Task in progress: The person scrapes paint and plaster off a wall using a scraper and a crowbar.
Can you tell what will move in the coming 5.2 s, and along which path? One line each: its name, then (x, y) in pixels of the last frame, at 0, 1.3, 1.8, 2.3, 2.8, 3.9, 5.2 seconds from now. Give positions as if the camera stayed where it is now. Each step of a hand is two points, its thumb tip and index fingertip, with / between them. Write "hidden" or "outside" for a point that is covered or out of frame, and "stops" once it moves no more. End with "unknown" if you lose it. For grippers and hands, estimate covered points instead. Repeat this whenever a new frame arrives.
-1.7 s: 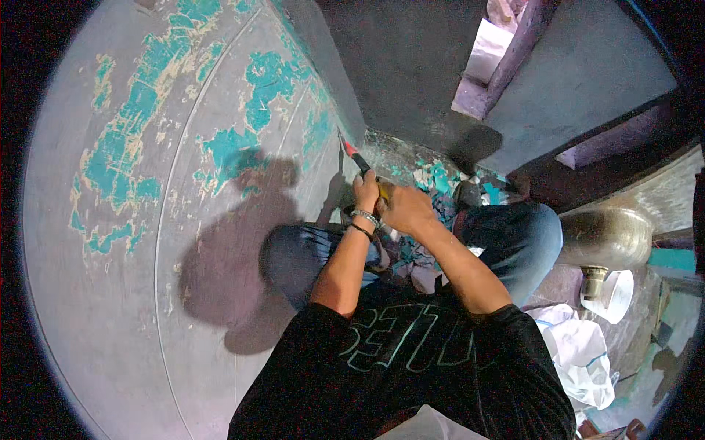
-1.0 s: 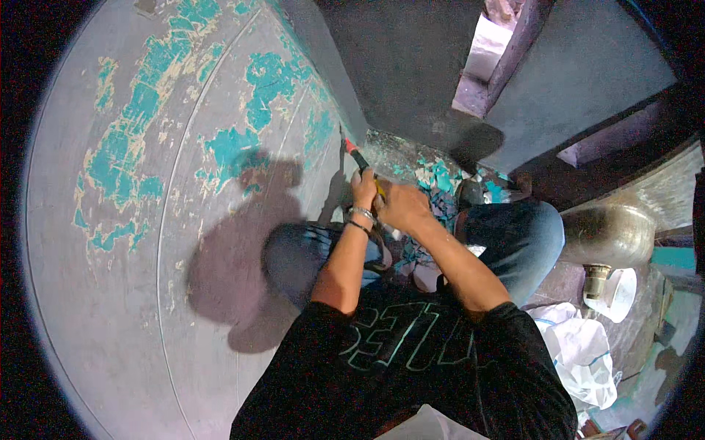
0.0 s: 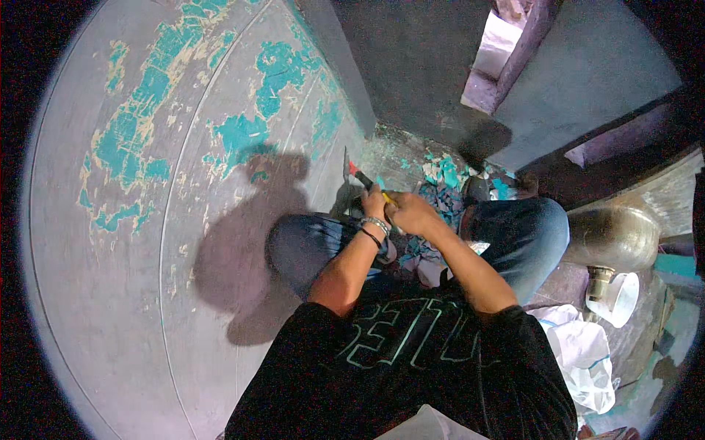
long scraper with red neck and yellow-black handle: (368, 184) (369, 181) (367, 184) (366, 183) (369, 179) (371, 170) (377, 192)
left hand: (377, 179)/(380, 184) (368, 177)/(371, 180) (372, 179)/(377, 184) (368, 179)/(372, 185) (370, 175)/(375, 178) (368, 165)/(375, 171) (313, 135)/(311, 116)
right hand: (391, 205)/(390, 199) (381, 200)/(381, 196) (381, 202)/(386, 198) (380, 199)/(382, 196) (378, 197)/(383, 197) (376, 186)/(385, 188) (388, 206)/(385, 204)

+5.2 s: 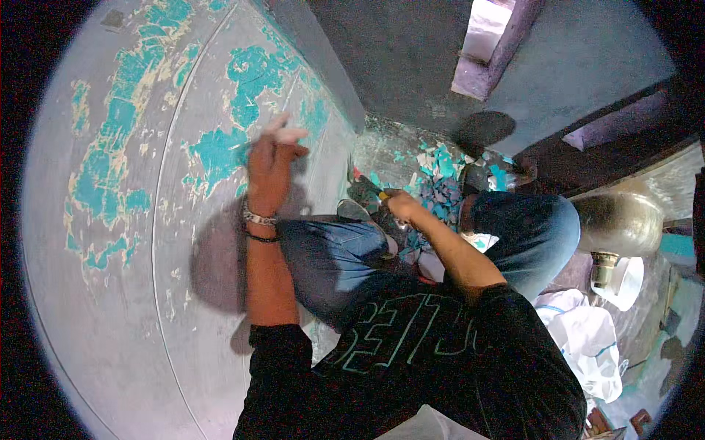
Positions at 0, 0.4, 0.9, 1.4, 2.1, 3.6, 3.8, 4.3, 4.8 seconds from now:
long scraper with red neck and yellow-black handle: (371, 187) (365, 187) (366, 174) (367, 167) (361, 156) (357, 146) stops
left hand: (296, 138)/(294, 117) (292, 128)/(285, 106) (295, 127)/(288, 104) (303, 132)/(305, 116) (355, 174)/(359, 148) (382, 149)/(378, 146) (383, 153)/(373, 153) (375, 158)/(368, 154) (373, 161)/(368, 148)
right hand: (384, 200)/(381, 199) (375, 196)/(377, 196) (378, 190)/(379, 183) (375, 192)/(378, 182) (383, 204)/(383, 170) (387, 196)/(385, 166) (385, 202)/(382, 164) (371, 199)/(372, 160) (384, 206)/(383, 163)

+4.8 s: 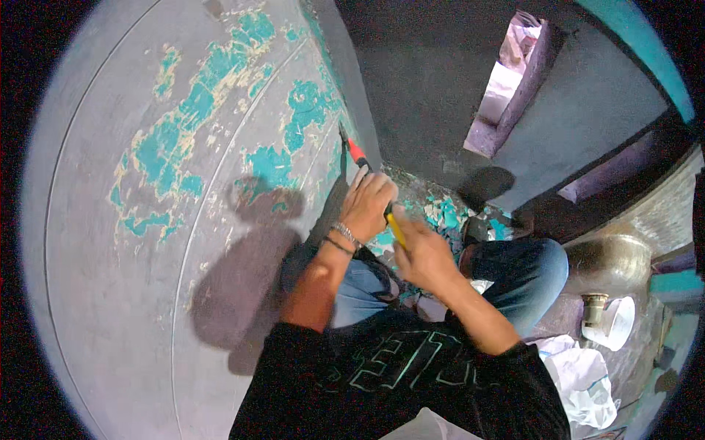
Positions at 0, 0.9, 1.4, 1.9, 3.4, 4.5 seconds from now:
long scraper with red neck and yellow-black handle: (377, 190) (377, 188) (373, 185) (365, 171) (531, 164) (602, 203)
left hand: (391, 202)/(389, 190) (365, 171)/(349, 180) (368, 165)/(347, 177) (356, 157)/(348, 177) (327, 188)/(336, 168) (326, 305)/(324, 295)
right hand: (398, 242)/(402, 204) (389, 225)/(382, 234) (385, 227)/(377, 232) (374, 213)/(367, 218) (516, 234)/(525, 213) (558, 258)/(559, 239)

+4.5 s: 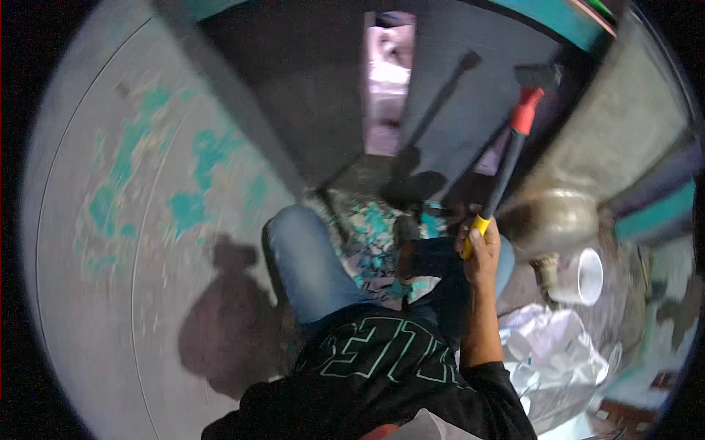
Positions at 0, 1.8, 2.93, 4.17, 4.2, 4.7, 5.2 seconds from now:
long scraper with red neck and yellow-black handle: (508, 165) (306, 224) (370, 127) (606, 185) (606, 188) (610, 212) (653, 259)
left hand: (283, 329)/(279, 320) (330, 219)/(332, 222) (381, 153)/(373, 143) (612, 212)/(604, 208) (612, 214)/(604, 210) (619, 236)/(603, 225) (655, 287)/(649, 283)
right hand: (472, 231)/(471, 213) (408, 229)/(407, 225) (331, 392)/(335, 394) (547, 418)/(536, 422) (545, 420)/(535, 425) (546, 422)/(536, 428) outside

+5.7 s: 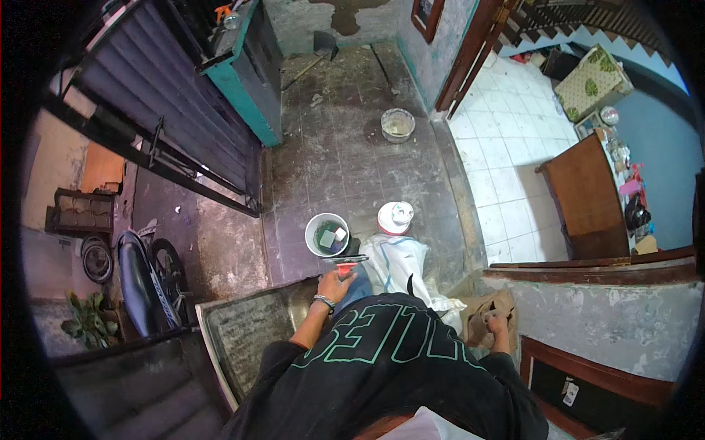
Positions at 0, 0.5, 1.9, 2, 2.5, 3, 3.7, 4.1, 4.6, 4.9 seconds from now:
long scraper with red neck and yellow-black handle: (342, 273) (294, 236) (279, 184) (287, 171) (333, 122) (347, 114) (358, 130) (361, 130) (361, 134) (359, 139)
left hand: (353, 274)/(346, 275) (307, 235)/(300, 234) (289, 187)/(280, 191) (295, 174)/(284, 178) (338, 123)/(338, 124) (349, 121)/(351, 122) (360, 139)/(363, 138) (363, 139)/(364, 137) (361, 141)/(364, 142) (358, 140)/(365, 145)
right hand: (485, 314)/(483, 314) (434, 275)/(434, 279) (394, 254)/(398, 253) (395, 242)/(402, 240) (395, 214)/(417, 229) (375, 220)/(382, 242) (396, 222)/(400, 239) (402, 225)/(402, 232) (393, 216)/(399, 222) (381, 215)/(386, 218)

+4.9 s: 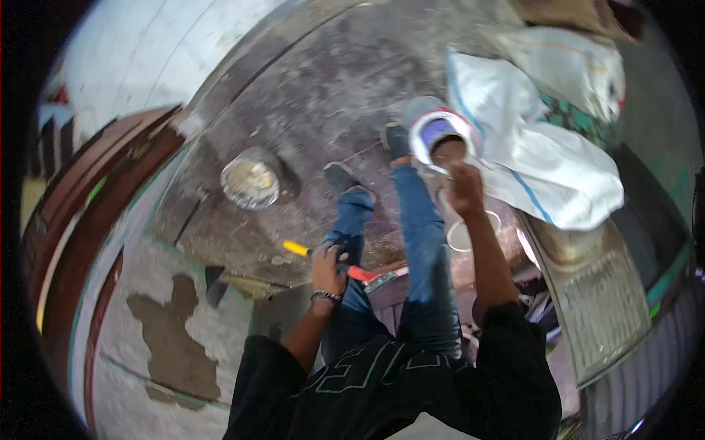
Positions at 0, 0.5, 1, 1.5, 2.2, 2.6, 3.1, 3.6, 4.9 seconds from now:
long scraper with red neck and yellow-black handle: (334, 264) (332, 267) (333, 267) (335, 267) (330, 274) (330, 266) (298, 290) (289, 293) (286, 309)
small blue paint can: (443, 143) (443, 143) (436, 141) (436, 140) (358, 131) (351, 126) stops
round paint can lid: (444, 172) (445, 156) (440, 151) (441, 149) (365, 138) (351, 129) stops
left hand: (335, 260)/(334, 247) (340, 258)/(335, 250) (340, 259)/(335, 250) (340, 261)/(337, 250) (336, 264)/(331, 256) (338, 257)/(332, 250) (304, 286)/(297, 274) (291, 296)/(284, 283) (294, 303)/(288, 297)
right hand: (441, 175)/(443, 166) (448, 155)/(467, 125) (428, 159)/(460, 129) (426, 159)/(454, 127) (368, 152)/(361, 116) (365, 153)/(362, 105) (465, 225)/(475, 203) (442, 239)/(448, 216) (454, 158)/(470, 151)

